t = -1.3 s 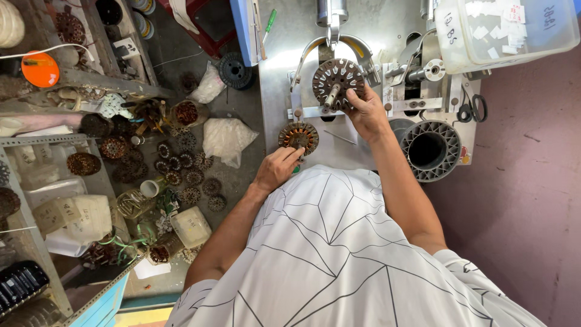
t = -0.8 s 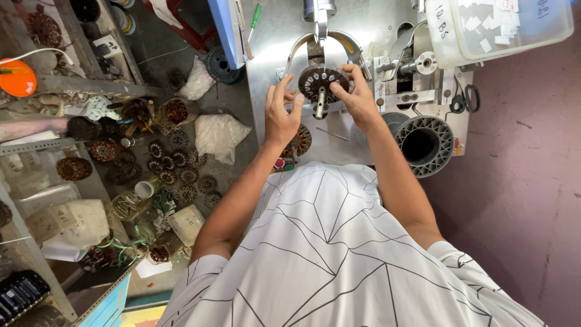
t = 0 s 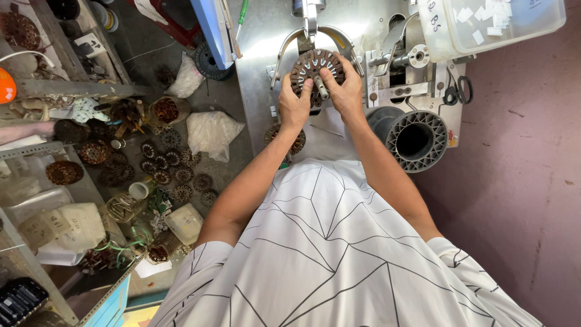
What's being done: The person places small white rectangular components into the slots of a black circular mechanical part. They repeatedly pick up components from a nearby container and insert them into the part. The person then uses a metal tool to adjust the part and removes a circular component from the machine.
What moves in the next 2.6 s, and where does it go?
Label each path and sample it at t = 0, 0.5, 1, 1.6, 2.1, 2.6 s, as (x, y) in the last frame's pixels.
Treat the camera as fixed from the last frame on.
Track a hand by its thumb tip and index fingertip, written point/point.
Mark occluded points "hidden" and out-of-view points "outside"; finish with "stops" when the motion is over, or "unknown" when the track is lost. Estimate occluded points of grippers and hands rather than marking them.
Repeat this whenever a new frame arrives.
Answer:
black slotted stator with metal shaft: (317, 74) (315, 70) (316, 66) (312, 58) (309, 58) (312, 70)
left hand: (310, 80)/(299, 74) (310, 75)/(299, 74) (311, 73)/(303, 69) (310, 68)/(301, 60) (308, 69)/(297, 67) (310, 76)/(303, 77)
right hand: (321, 69)/(334, 52) (322, 60)/(330, 37) (325, 57)/(330, 35) (323, 49)/(325, 29) (320, 45)/(318, 24) (321, 60)/(321, 38)

